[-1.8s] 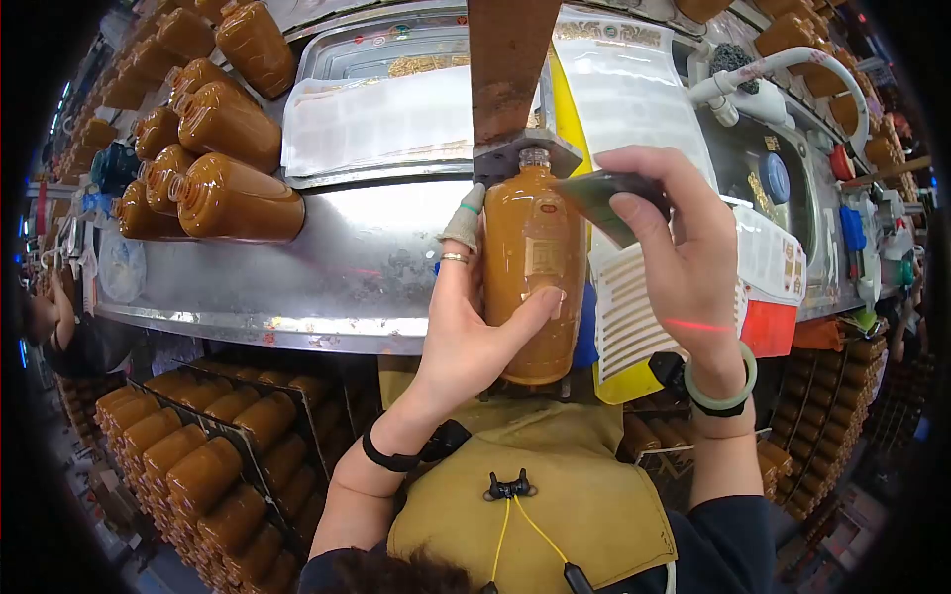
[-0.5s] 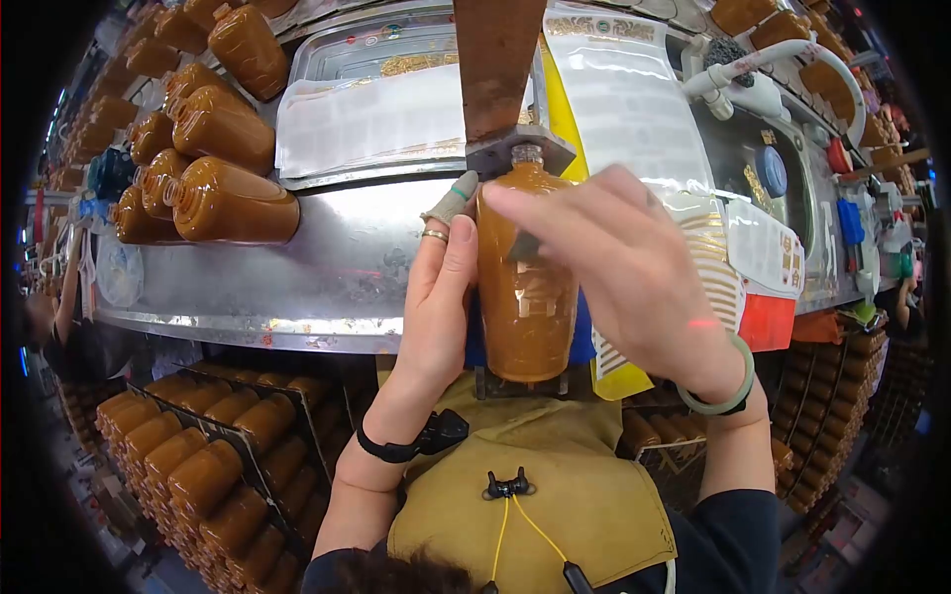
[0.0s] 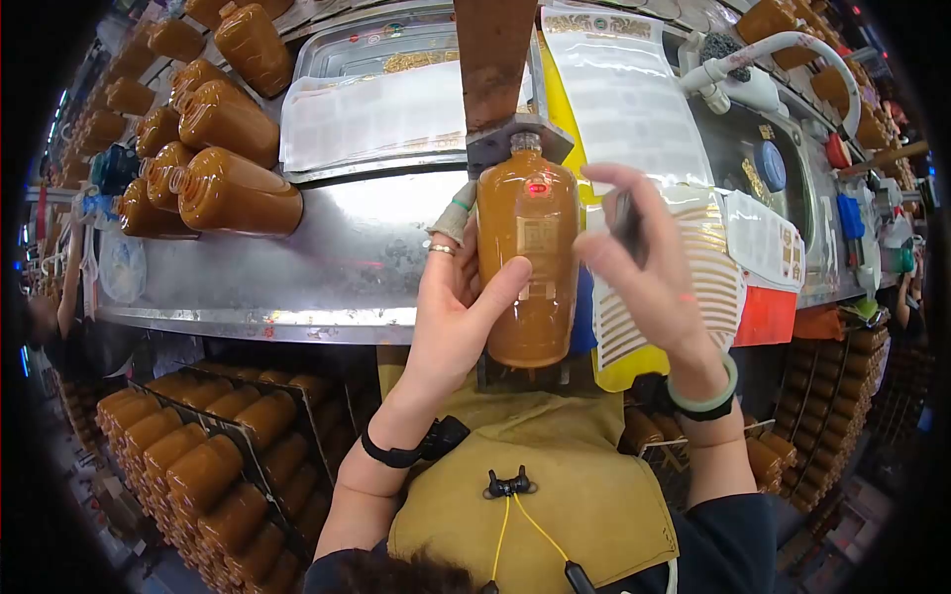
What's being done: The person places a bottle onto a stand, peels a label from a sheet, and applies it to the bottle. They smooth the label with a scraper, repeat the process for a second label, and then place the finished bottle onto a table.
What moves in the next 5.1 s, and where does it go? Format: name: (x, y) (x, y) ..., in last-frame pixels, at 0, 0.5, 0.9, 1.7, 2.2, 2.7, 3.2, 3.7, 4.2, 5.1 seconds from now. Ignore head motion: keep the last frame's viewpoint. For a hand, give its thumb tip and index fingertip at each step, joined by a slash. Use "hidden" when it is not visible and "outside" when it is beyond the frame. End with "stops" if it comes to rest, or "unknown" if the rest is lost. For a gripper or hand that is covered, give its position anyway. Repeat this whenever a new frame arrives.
dark green scraper card: (624, 223) (607, 259) (607, 261) (602, 262) (618, 221) (611, 207) (603, 193) (604, 188) (576, 145) (550, 354)
left hand: (523, 258)/(485, 186) (528, 273)/(482, 187) (537, 283)/(483, 187) (528, 273)/(477, 189) (514, 268)/(483, 192) (435, 221)/(455, 184) (521, 189)/(504, 149) unknown
right hand: (579, 236)/(588, 180) (549, 271)/(569, 197) (548, 277)/(567, 199) (546, 279)/(569, 203) (623, 225)/(627, 188) (560, 232)/(499, 202) (551, 193)/(548, 169) (547, 185)/(551, 162) (590, 152)/(567, 108) (579, 358)/(567, 360)

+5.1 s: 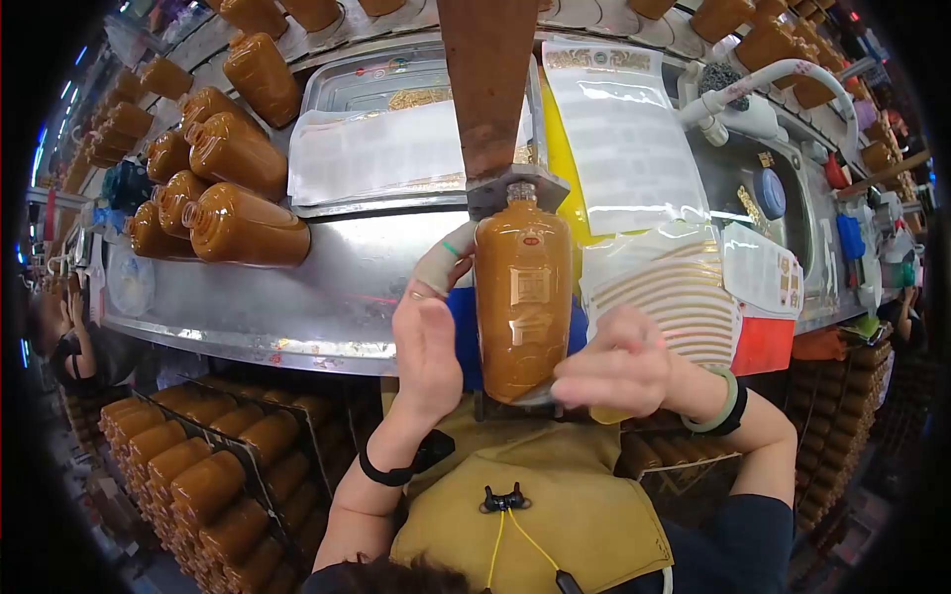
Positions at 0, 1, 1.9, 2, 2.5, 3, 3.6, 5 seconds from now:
dark green scraper card: (541, 394) hidden (533, 320) (616, 228) (608, 271) (607, 271) (601, 277) (663, 189)
left hand: (423, 291)/(459, 229) (391, 263)/(463, 217) (392, 314)/(462, 253) (417, 338)/(469, 261) (567, 412)/(522, 300) (556, 372)/(504, 298) (573, 371)/(532, 299) (360, 364)/(423, 270)
right hand: (568, 397)/(556, 400) (506, 384)/(469, 367) (561, 315)/(550, 296) (617, 221)/(630, 190) (610, 263)/(620, 241) (618, 255)/(610, 229) (567, 271)/(566, 262) (650, 186)/(656, 155)

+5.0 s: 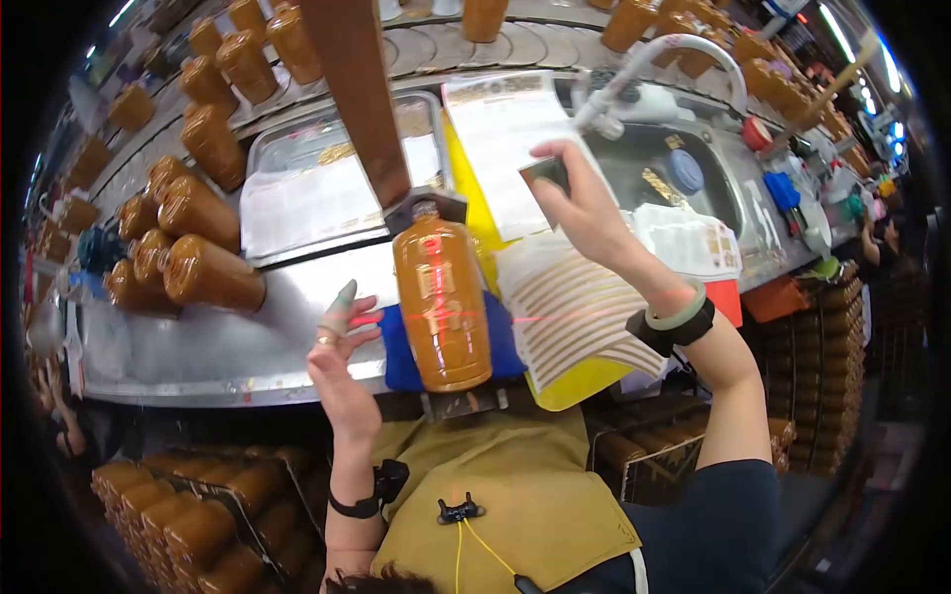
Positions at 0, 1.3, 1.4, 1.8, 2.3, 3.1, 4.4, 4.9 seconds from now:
dark green scraper card: (545, 181) (652, 234) (654, 233) (542, 356) (536, 346) (529, 335) stops
gold patterned label strip with green seal: hidden (546, 249) (523, 297) (489, 405) (476, 430) (454, 350) stops
left hand: (304, 353)/(353, 285) (504, 288)/(490, 207) (497, 314)/(495, 232) (474, 405)/(491, 310) (439, 436)/(445, 379) (406, 350)/(398, 321) stops
right hand: (533, 182)/(534, 155) (595, 218)/(607, 181) (611, 215)/(631, 155) (500, 413)/(457, 332) (506, 437)/(512, 422) (490, 343)/(496, 339) stops

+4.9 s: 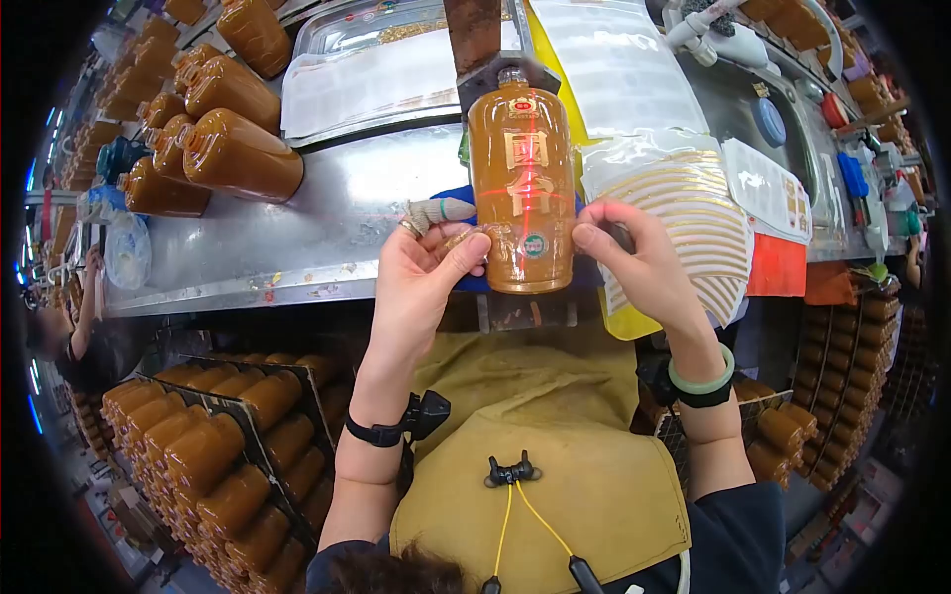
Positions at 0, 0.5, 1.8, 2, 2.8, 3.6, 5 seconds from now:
dark green scraper card: (618, 238) (618, 237) (594, 243) (625, 212) (601, 254) (624, 219) (605, 254)
gold patterned label strip with green seal: (532, 245) (533, 245) (532, 245) (534, 246) (513, 247) (516, 242) (532, 240)
left hand: (480, 240)/(466, 209) (483, 240)/(468, 209) (485, 241)/(466, 205) (472, 235)/(453, 201) (533, 288)/(486, 205) (546, 303)/(532, 223) (551, 254)/(485, 153)
right hand: (575, 235)/(574, 236) (576, 233)/(575, 238) (604, 228)/(593, 197) (629, 204)/(619, 174) (535, 297)/(582, 175) (632, 202)/(619, 167) (616, 234)/(615, 208)

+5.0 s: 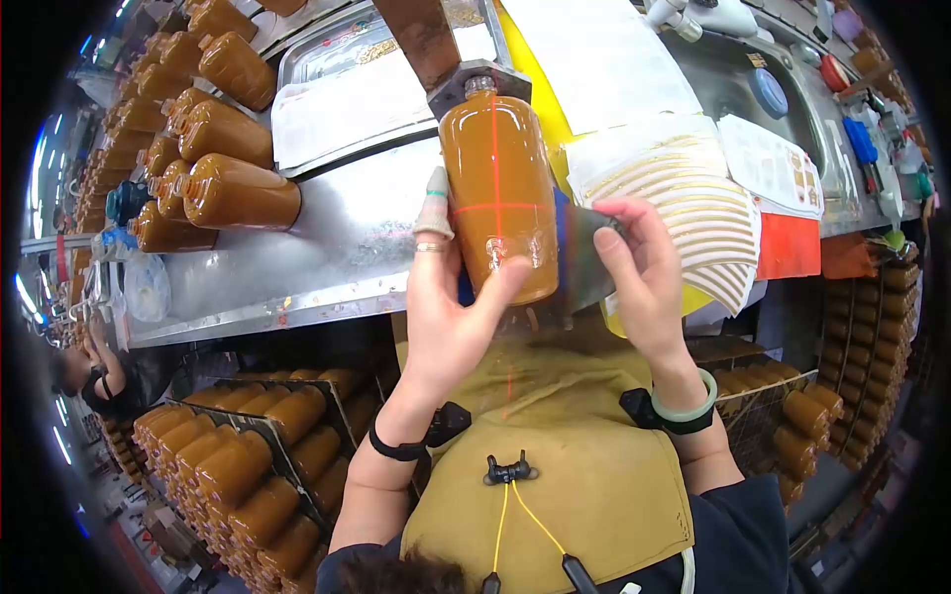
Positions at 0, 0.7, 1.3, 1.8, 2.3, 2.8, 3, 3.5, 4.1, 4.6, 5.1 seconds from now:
dark green scraper card: (590, 257) (565, 272) (469, 285) (508, 188) (611, 240) (593, 227) (613, 218) (621, 197) (520, 205) (530, 207) (506, 335)
gold patterned label strip with green seal: (508, 252) (510, 254) (513, 252) (516, 251) (521, 252) (520, 251) (523, 253) (517, 253) (503, 255) (484, 258) (500, 254)
left hand: (529, 264)/(453, 170) (491, 239)/(455, 171) (421, 364)/(407, 209) (512, 294)/(432, 216) (512, 297)/(471, 221) (489, 288)/(500, 279) (527, 289)/(529, 278) (521, 272)/(532, 252) (530, 288)/(437, 210) (514, 282)/(446, 205) (497, 284)/(464, 220)
right hand: (600, 235)/(597, 207) (573, 251)/(574, 226) (507, 299)/(487, 272) (551, 203)/(529, 187) (617, 237)/(631, 201) (606, 214)/(611, 190) (628, 205)/(632, 183) (639, 188)/(639, 147) (561, 208)/(549, 191) (551, 217)/(540, 194) (547, 338)/(529, 346)

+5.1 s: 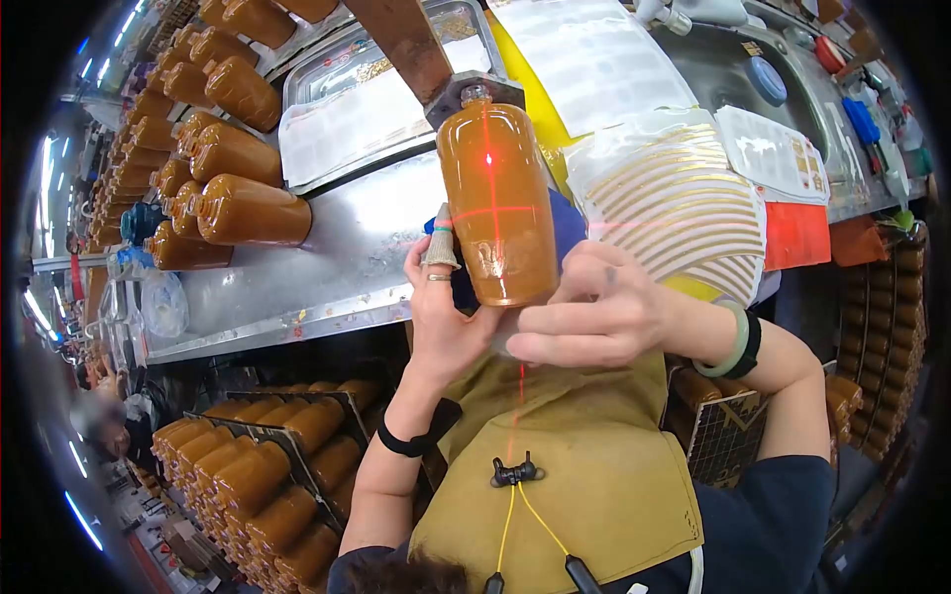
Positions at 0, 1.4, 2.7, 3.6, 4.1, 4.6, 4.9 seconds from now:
dark green scraper card: (508, 336) (625, 182) (593, 241) (589, 239) (579, 254) (582, 257) (590, 248)
left hand: (501, 288)/(465, 227) (538, 291)/(556, 231) (503, 291)/(462, 222) (505, 290)/(471, 228) (508, 273)/(438, 197) (524, 251)/(446, 166) (528, 251)/(440, 173)
right hand: (549, 338)/(531, 345) (637, 172)/(645, 143) (546, 260)/(563, 239) (575, 233)/(588, 205) (543, 248)/(573, 220) (550, 246)/(578, 220) (563, 234)/(593, 214)

